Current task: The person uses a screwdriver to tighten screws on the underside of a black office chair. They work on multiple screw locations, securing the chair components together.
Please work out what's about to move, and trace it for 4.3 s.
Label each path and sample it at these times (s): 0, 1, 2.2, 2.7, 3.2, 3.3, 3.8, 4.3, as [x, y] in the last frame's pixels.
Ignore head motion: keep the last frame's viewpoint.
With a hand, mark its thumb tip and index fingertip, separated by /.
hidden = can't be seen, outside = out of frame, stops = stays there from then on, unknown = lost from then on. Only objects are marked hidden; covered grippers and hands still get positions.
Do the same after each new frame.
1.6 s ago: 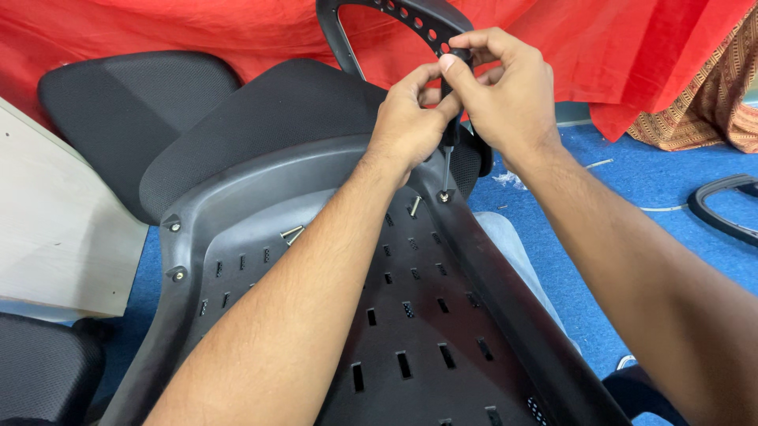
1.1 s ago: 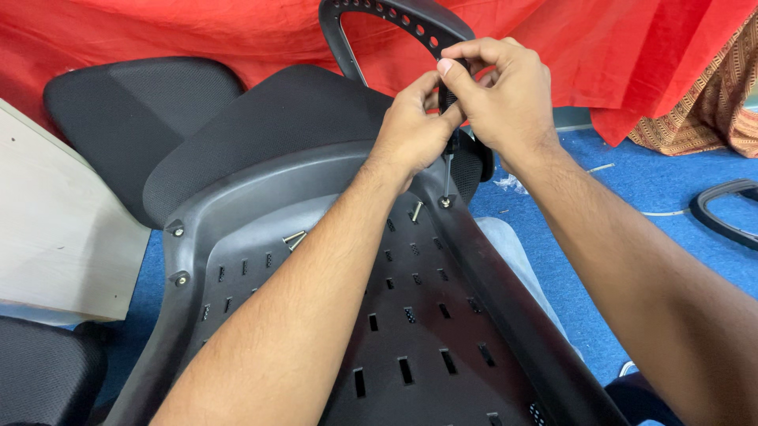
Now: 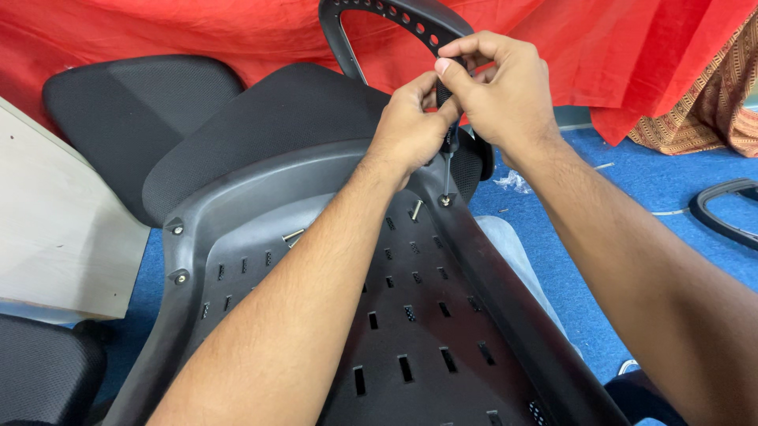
left hand: [468, 97]/[459, 97] [465, 100]/[453, 94] [459, 104]/[449, 84] [466, 97]/[462, 90] [460, 101]/[452, 86] [457, 104]/[447, 87] [465, 94]/[458, 78] [460, 99]/[450, 85]

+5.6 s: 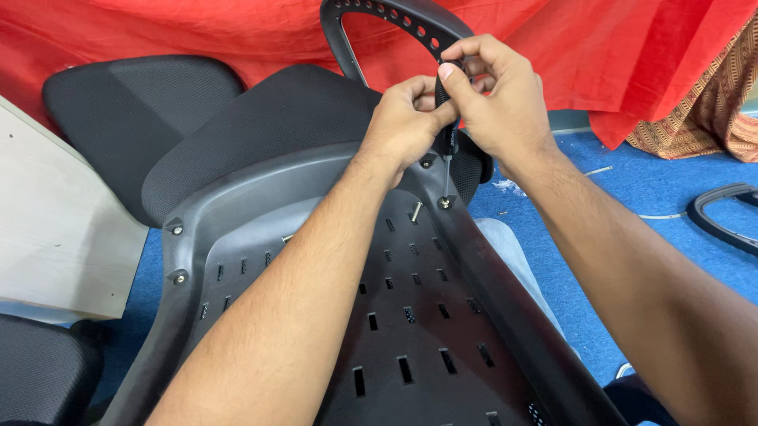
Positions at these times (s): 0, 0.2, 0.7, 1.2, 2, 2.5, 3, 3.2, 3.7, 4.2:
left hand: [463, 104]/[449, 107] [460, 105]/[449, 93] [466, 104]/[462, 103] [464, 109]/[450, 94] [464, 107]/[452, 99] [466, 108]/[455, 101] [467, 101]/[465, 98] [465, 99]/[461, 92] [462, 103]/[455, 92] [466, 101]/[450, 94]

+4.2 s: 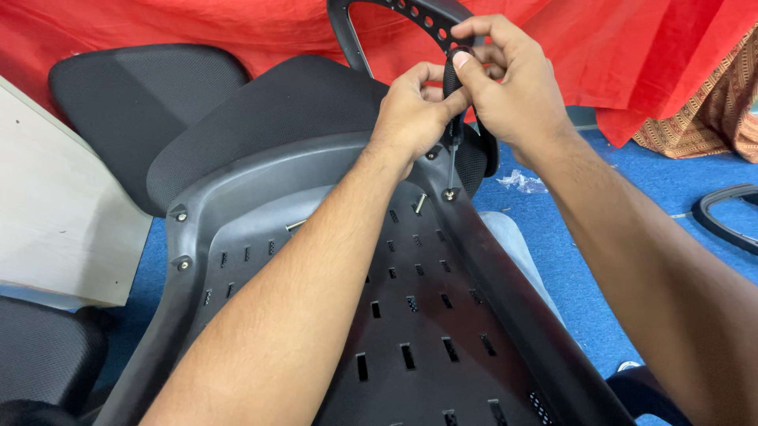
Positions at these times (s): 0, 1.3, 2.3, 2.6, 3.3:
left hand: [474, 92]/[457, 84] [477, 88]/[472, 81] [481, 94]/[474, 91] stops

